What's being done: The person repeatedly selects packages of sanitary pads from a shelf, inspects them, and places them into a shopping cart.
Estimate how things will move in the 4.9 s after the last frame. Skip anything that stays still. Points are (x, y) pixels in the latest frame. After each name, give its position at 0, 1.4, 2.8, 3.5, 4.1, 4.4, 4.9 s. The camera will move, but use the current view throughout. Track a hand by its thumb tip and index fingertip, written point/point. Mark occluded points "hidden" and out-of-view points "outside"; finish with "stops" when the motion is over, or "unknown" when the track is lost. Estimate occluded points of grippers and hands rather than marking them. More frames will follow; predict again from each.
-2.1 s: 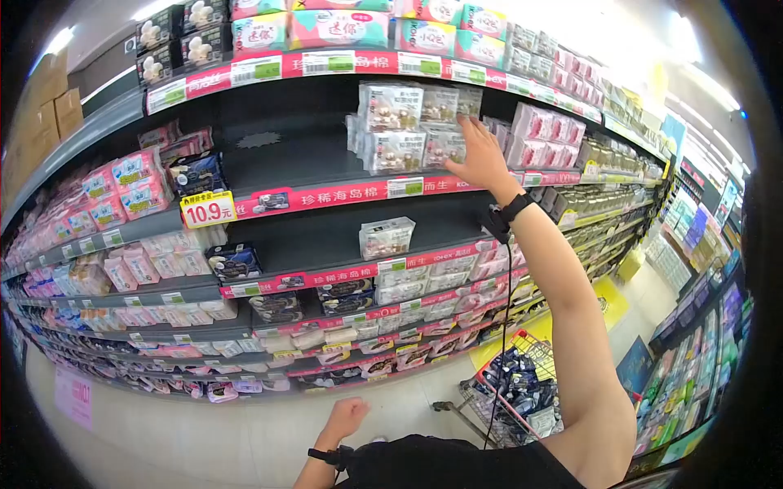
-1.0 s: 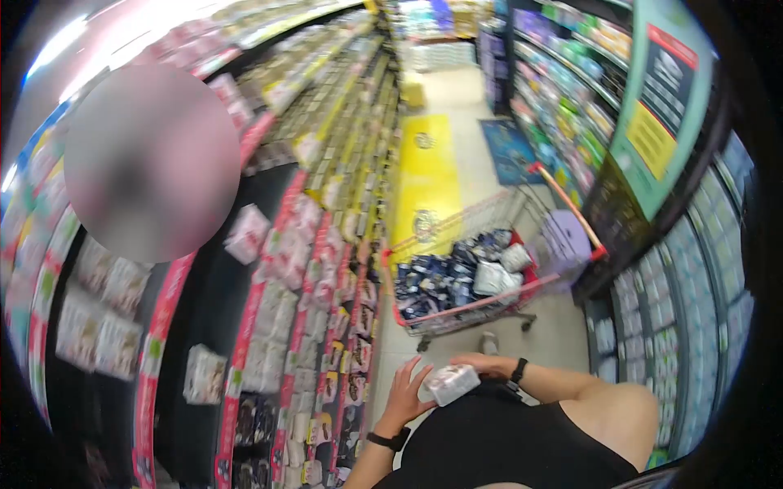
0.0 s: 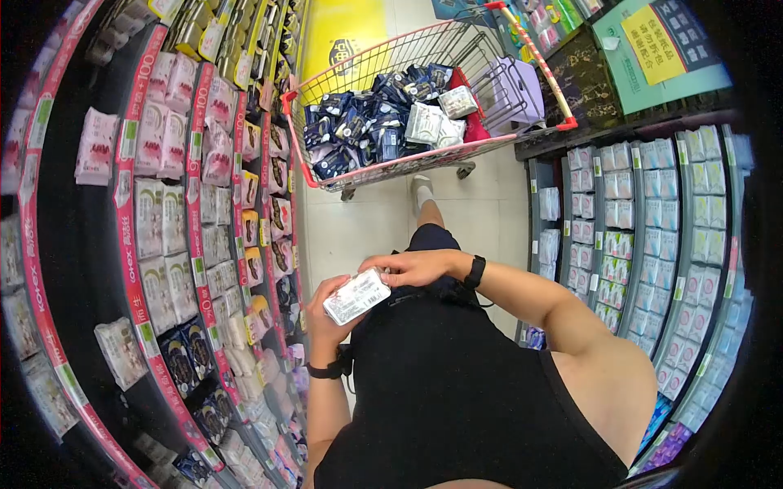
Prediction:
white sanitary pad pack: (356, 296) (362, 280) (369, 184) (398, 140) (404, 126) (406, 109) (421, 136)
left hand: (367, 304)/(346, 279) (352, 330)/(307, 314) (367, 147)/(371, 149) (426, 88)/(416, 84) (421, 54)/(412, 49) (399, 53)/(412, 67) (326, 152)/(355, 154)
right hand: (380, 279)/(359, 272) (364, 318)/(335, 292) (444, 129)/(407, 96) (454, 87)/(443, 79) (468, 82)/(457, 64) (468, 72)/(463, 99) (408, 134)/(419, 139)

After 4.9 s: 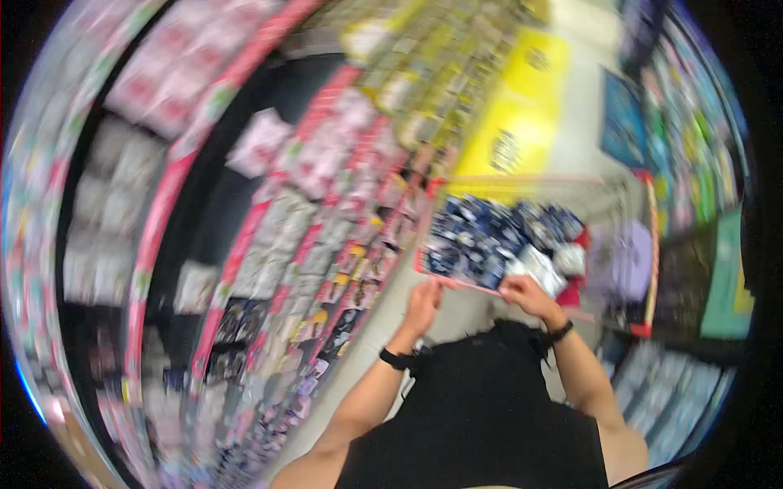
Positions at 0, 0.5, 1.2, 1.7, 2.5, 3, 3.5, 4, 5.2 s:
white sanitary pad pack: hidden (79, 277) (78, 280) (146, 361) (339, 344) (411, 314) (478, 274) (558, 269) (478, 208)
left hand: (432, 277)/(452, 287) (300, 360)/(312, 360) (278, 403)/(282, 403) (282, 396)/(279, 389) (353, 356)/(318, 320) (399, 352)/(373, 317) (482, 301)/(456, 275) (553, 303)/(552, 236) (465, 251)/(445, 195)
right hand: (500, 292)/(506, 299) (251, 311)/(254, 297) (88, 304)/(66, 275) (164, 381)/(135, 364) (349, 378)/(338, 333) (439, 293)/(413, 300) (517, 272)/(505, 254) (549, 307)/(570, 240) (462, 222)/(494, 197)

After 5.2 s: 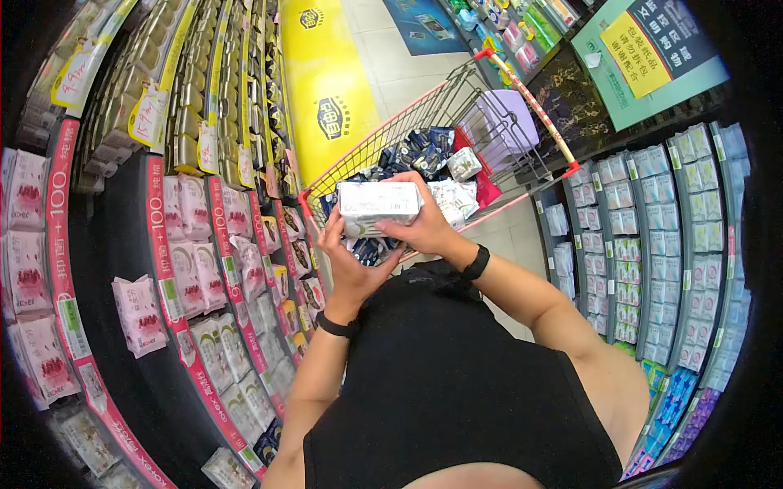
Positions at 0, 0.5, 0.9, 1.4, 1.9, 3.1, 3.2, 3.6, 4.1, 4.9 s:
white sanitary pad pack: (379, 204) (349, 249) (349, 258) (346, 261) (336, 266) (335, 272) (330, 273) (322, 273) (312, 276) (309, 278)
left hand: (397, 249)/(342, 219) (383, 282)/(324, 230) (381, 270)/(322, 245) (380, 272)/(318, 253) (369, 275)/(310, 256) (363, 315)/(295, 244) (335, 325)/(284, 237) (233, 324)/(269, 225) (301, 337)/(257, 240) (287, 336)/(263, 241)
right hand: (378, 230)/(388, 183) (373, 276)/(351, 208) (386, 293)/(347, 215) (388, 295)/(350, 211) (366, 305)/(330, 225) (365, 316)/(333, 222) (364, 318)/(330, 227) (355, 307)/(322, 232) (346, 311)/(301, 232) (338, 309)/(307, 208)

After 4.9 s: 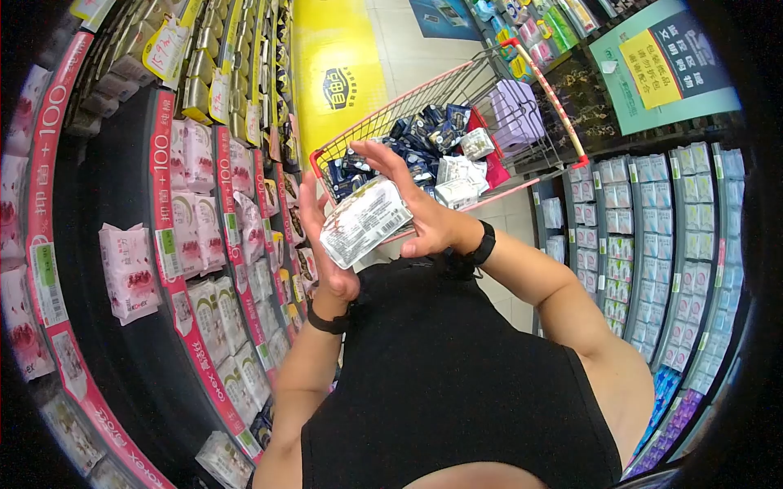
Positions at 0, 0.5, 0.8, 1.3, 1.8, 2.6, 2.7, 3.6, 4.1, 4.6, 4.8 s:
white sanitary pad pack: (365, 222) (353, 229) (379, 225) (433, 199) (450, 198) (393, 219) (405, 224) hidden hidden hidden hidden
left hand: (337, 290)/(300, 182) (309, 255)/(289, 164) (367, 247)/(346, 158) (475, 192)/(429, 153) (449, 177)/(456, 176) (414, 216)/(420, 224) (404, 228)/(403, 233) (381, 403)/(373, 399) (376, 431)/(369, 427) (374, 431)/(365, 426) (371, 435)/(362, 429)
right hand: (402, 258)/(366, 145) (387, 281)/(349, 212) (407, 248)/(380, 224) (494, 165)/(466, 136) (511, 182)/(493, 151) (445, 194)/(452, 221) (450, 200)/(453, 219) (301, 374)/(305, 373) unknown

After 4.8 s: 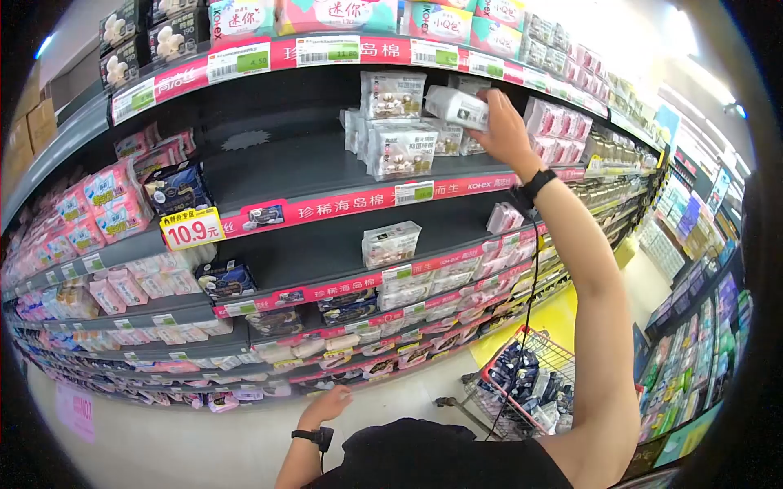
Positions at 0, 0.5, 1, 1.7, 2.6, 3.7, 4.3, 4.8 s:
white sanitary pad pack: (458, 108) (508, 305) (461, 408) (528, 406) (566, 404) (548, 386) (555, 390) (552, 394)
left hand: (353, 399)/(347, 393) (384, 388)/(380, 377) (478, 415)/(483, 386) (551, 414)/(548, 384) (584, 392)/(583, 390) (570, 368)/(564, 371) (585, 379)/(579, 373) (576, 378)/(580, 371)
right hand: (474, 130)/(482, 98) (530, 301)/(510, 289) (486, 391)/(471, 393) (557, 415)/(562, 392) (599, 413)/(606, 392) (595, 386)/(597, 380) stops

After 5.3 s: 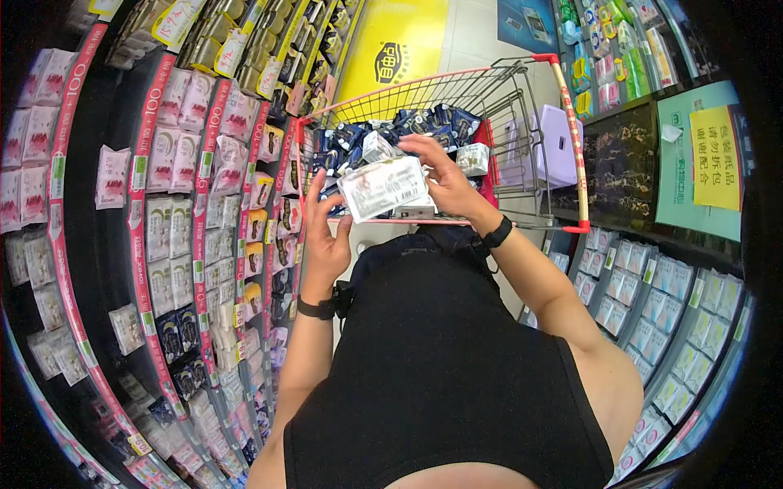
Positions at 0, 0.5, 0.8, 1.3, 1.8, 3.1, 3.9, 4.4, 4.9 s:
white sanitary pad pack: (384, 188) (373, 187) (376, 205) (347, 197) stops
white sanitary pad pack: hidden hidden hidden hidden hidden (39, 244) (56, 280) (242, 349) (237, 346)
left hand: (350, 213)/(344, 197) (363, 212)/(342, 187) (362, 208)/(349, 192) (295, 229)/(313, 231) (255, 400)/(242, 387) (237, 438)/(239, 436) (236, 419)/(234, 416) (260, 374)/(234, 355) (285, 304)/(252, 277)
right hand: (414, 177)/(403, 146) (415, 182)/(405, 155) (412, 194)/(404, 176) (383, 223)/(374, 222) (360, 228)/(356, 227) (39, 284)/(21, 271) (60, 316)/(43, 294) (276, 289)/(268, 280) (294, 317)/(278, 268)

